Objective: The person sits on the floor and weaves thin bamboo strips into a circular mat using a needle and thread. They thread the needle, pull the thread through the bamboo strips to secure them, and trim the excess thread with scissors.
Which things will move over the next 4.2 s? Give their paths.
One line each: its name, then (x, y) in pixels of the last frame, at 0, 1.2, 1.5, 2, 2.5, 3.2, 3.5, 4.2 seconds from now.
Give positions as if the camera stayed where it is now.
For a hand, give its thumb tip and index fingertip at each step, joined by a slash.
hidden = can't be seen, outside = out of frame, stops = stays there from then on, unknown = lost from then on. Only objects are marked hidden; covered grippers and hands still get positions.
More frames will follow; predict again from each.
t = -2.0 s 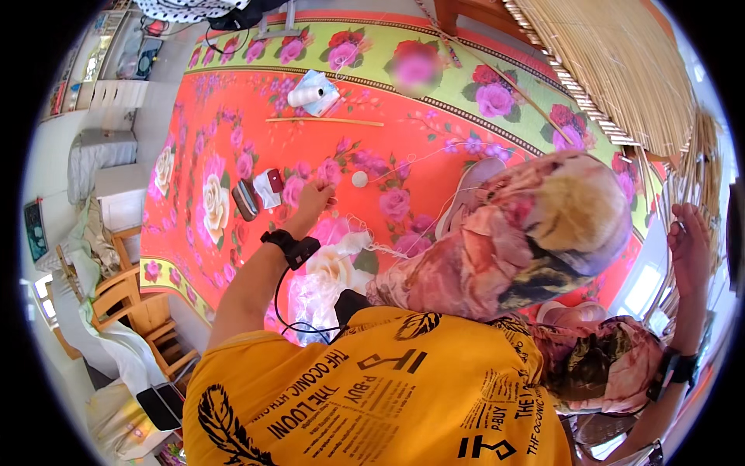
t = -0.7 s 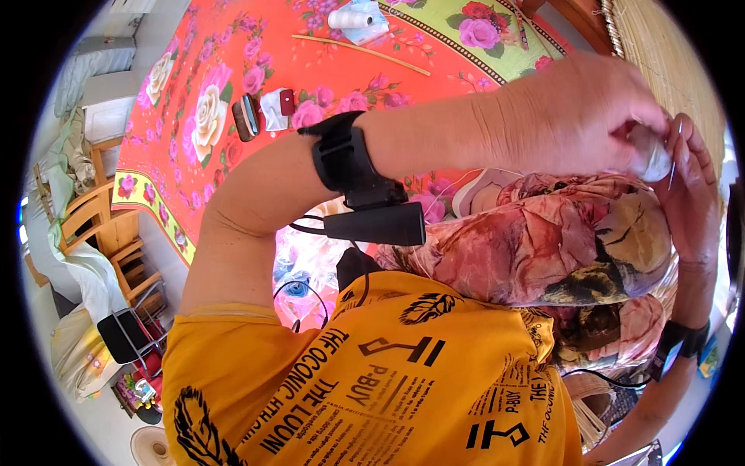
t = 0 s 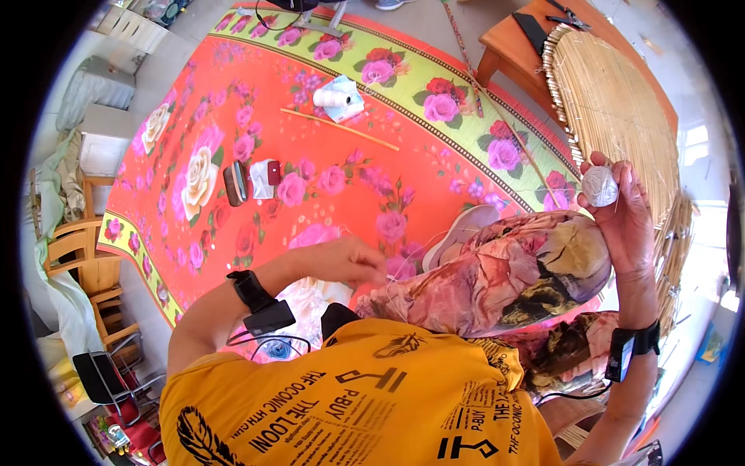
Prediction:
small white thread ball: (600, 185) (643, 304) (637, 318) (637, 315) (637, 324) (645, 304) (644, 308) (607, 272)
long white thread strand: (380, 88) (380, 88) (380, 88) (380, 88) (369, 81) (466, 153) (479, 176) (538, 165)
left hand: (380, 279)/(374, 285) (380, 118)/(375, 102) (368, 114)/(363, 111) (393, 122)/(386, 118) (371, 92)/(367, 92) (436, 173)/(440, 173) (452, 194)/(454, 196) (493, 176)/(500, 183)
right hand: (630, 172)/(618, 177) (658, 297)/(654, 295) (653, 311)/(648, 307) (654, 308)/(648, 305) (653, 316)/(648, 312) (661, 295)/(656, 292) (661, 296)/(655, 294) (615, 260)/(610, 266)

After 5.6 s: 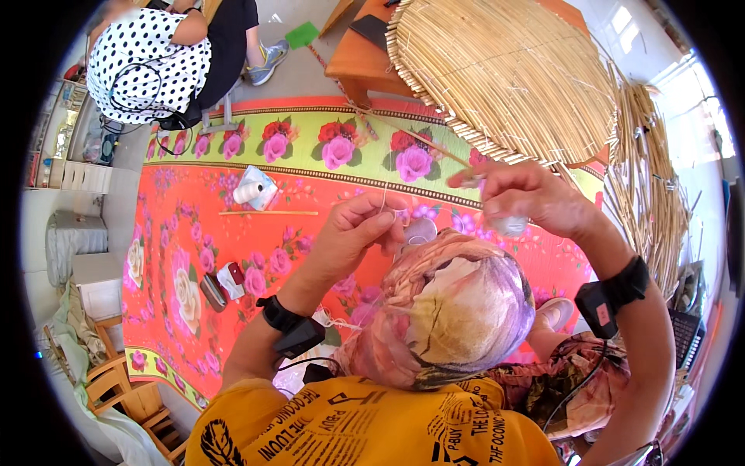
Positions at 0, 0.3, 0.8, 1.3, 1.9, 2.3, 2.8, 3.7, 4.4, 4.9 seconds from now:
small white thread ball: (509, 223) (472, 226) (485, 222) (548, 247) (612, 276) (606, 284) (601, 257) (608, 214) (531, 129) (369, 109)
long white thread strand: (385, 203) (403, 202) (424, 215) (361, 199) (388, 263) (379, 260) (518, 270) (611, 248) (601, 229) (566, 227)
metal sewing needle: hidden (427, 187) hidden hidden hidden hidden hidden (598, 255) hidden hidden
left hand: (387, 213)/(402, 203) (402, 214)/(419, 200) (394, 203)/(409, 194) (350, 214)/(369, 217) (381, 281)/(413, 263) (369, 274)/(396, 245) (427, 193)/(431, 163) (613, 196)/(618, 206) (541, 128)/(542, 127) (379, 99)/(381, 99)
right hand: (491, 210)/(490, 216) (447, 221)/(445, 226) (465, 209)/(461, 214) (670, 255)/(672, 260) (609, 248)/(604, 256) (606, 254)/(596, 259) (615, 224)/(598, 226) (607, 239)/(599, 245) (657, 291)/(655, 292) (673, 291)/(669, 290)

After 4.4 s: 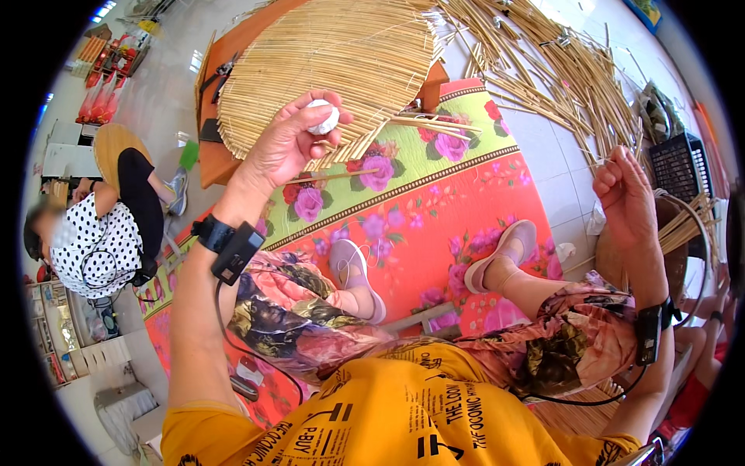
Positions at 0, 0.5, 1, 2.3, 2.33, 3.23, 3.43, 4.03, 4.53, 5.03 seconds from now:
small white thread ball: (321, 116) (226, 196) (227, 281) (248, 176) (244, 181) (240, 246) (237, 255) (212, 262) (192, 267) (167, 318)
long white thread strand: (466, 146) (425, 177) (447, 193) (367, 156) (367, 157) (345, 191) (346, 194) (341, 205) (320, 194) (280, 251)
left hand: (326, 107)/(336, 102) (227, 184)/(231, 181) (224, 267)/(226, 270) (246, 158)/(252, 151) (243, 164)/(249, 158) (238, 242)/(246, 235) (240, 250)/(246, 245) (206, 253)/(215, 252) (187, 256)/(194, 256) (160, 314)/(173, 306)
right hand: (621, 152)/(618, 155) (643, 136)/(637, 139) (649, 134)/(644, 136) (498, 70)/(491, 87) (509, 63)/(501, 80) (566, 75)/(562, 76) (570, 79)/(563, 78) (572, 96)/(569, 98) (616, 104)/(612, 102) (557, 135)/(546, 131)

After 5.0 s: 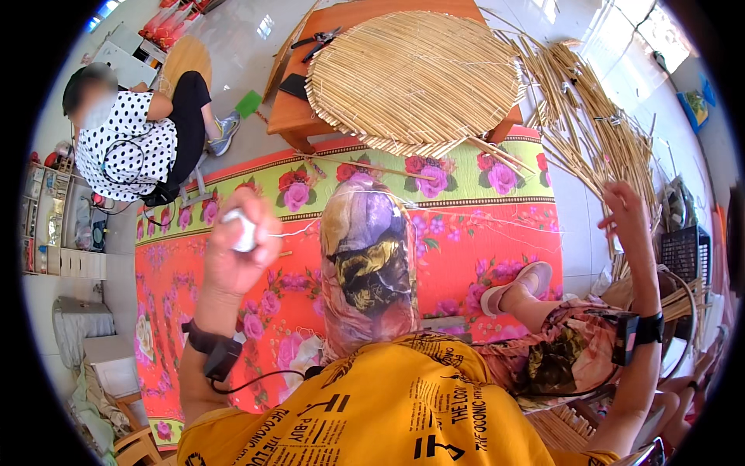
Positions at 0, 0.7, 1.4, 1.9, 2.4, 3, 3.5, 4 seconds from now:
small white thread ball: (240, 230) (202, 199) (399, 278) (313, 236) (283, 263) hidden hidden hidden
long white thread strand: (402, 205) (357, 233) (455, 213) (403, 186) (419, 187) (412, 226) (420, 264) (420, 295)
metal sewing needle: hidden hidden hidden (509, 170) (582, 133) (626, 136) hidden hidden
left hand: (237, 220)/(250, 219) (194, 180)/(211, 173) (377, 236)/(406, 217) (320, 225)/(335, 205) (289, 249)/(292, 249) (274, 302)/(273, 301) (265, 315)/(265, 315) (269, 315)/(267, 316)
right hand: (607, 193)/(599, 189) (553, 140)/(546, 151) (468, 183)/(457, 196) (532, 135)/(525, 157) (600, 116)/(598, 124) (642, 130)/(638, 129) (667, 162)/(666, 168) (718, 190)/(715, 188)

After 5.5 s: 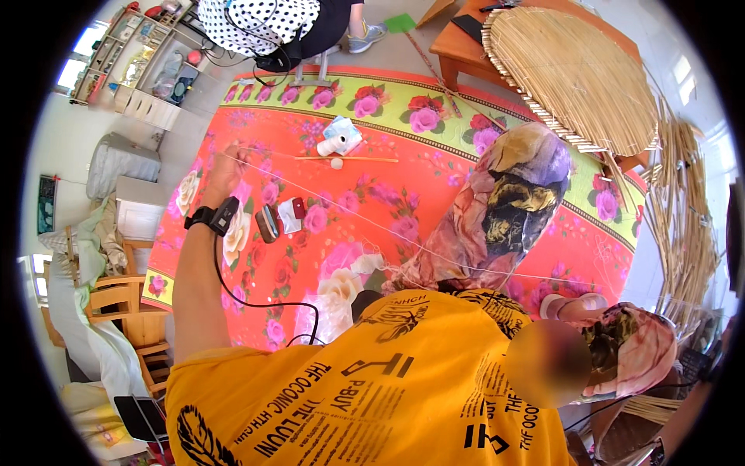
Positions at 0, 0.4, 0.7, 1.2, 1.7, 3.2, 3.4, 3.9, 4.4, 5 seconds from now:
long white thread strand: (390, 231) (373, 231) (423, 233) (539, 246) (622, 249) (656, 215) (652, 212) (661, 209) (652, 204) (643, 189)
metal sewing needle: hidden hidden hidden hidden hidden (697, 239) (692, 241) (687, 257) hidden hidden
left hand: (239, 141)/(245, 139) (161, 112)/(168, 104) (153, 99)/(160, 97) (609, 125)/(609, 119) (668, 252)/(662, 248) (635, 151)/(631, 162) (645, 173)/(635, 191) (639, 165)/(635, 172) (633, 130)/(628, 140) (632, 111)/(627, 120)
right hand: (720, 278)/(718, 278) (719, 265)/(717, 266) (726, 258)/(724, 260) (704, 196)/(697, 197) (684, 198)/(676, 206) (707, 227)/(699, 231) (702, 227)/(695, 230) (696, 247)/(690, 253) (696, 267)/(691, 271) (681, 263)/(678, 269)

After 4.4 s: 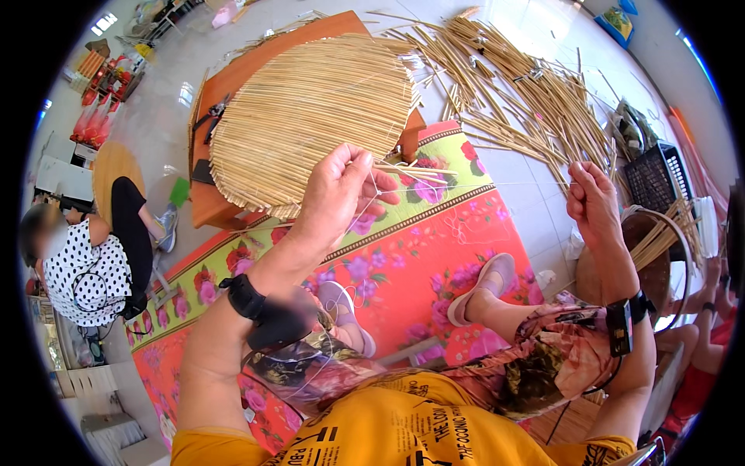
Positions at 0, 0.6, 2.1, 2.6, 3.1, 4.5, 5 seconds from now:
long white thread strand: (466, 186) (440, 187) (325, 166) (385, 193) (401, 193) (433, 198) (410, 198)
metal sewing needle: hidden hidden hidden (479, 178) (413, 197) (467, 187) (465, 200)
left hand: (371, 152)/(377, 166) (343, 146)/(350, 160) (260, 121)/(268, 133) (367, 138)/(377, 160) (389, 144)/(393, 166) (417, 209)/(420, 218) (389, 195)/(396, 207)
right hand: (576, 164)/(574, 173) (556, 176)/(557, 185) (585, 196)/(584, 198) (463, 192)/(461, 182) (426, 208)/(416, 189) (448, 195)/(451, 203) (441, 212)/(439, 211)

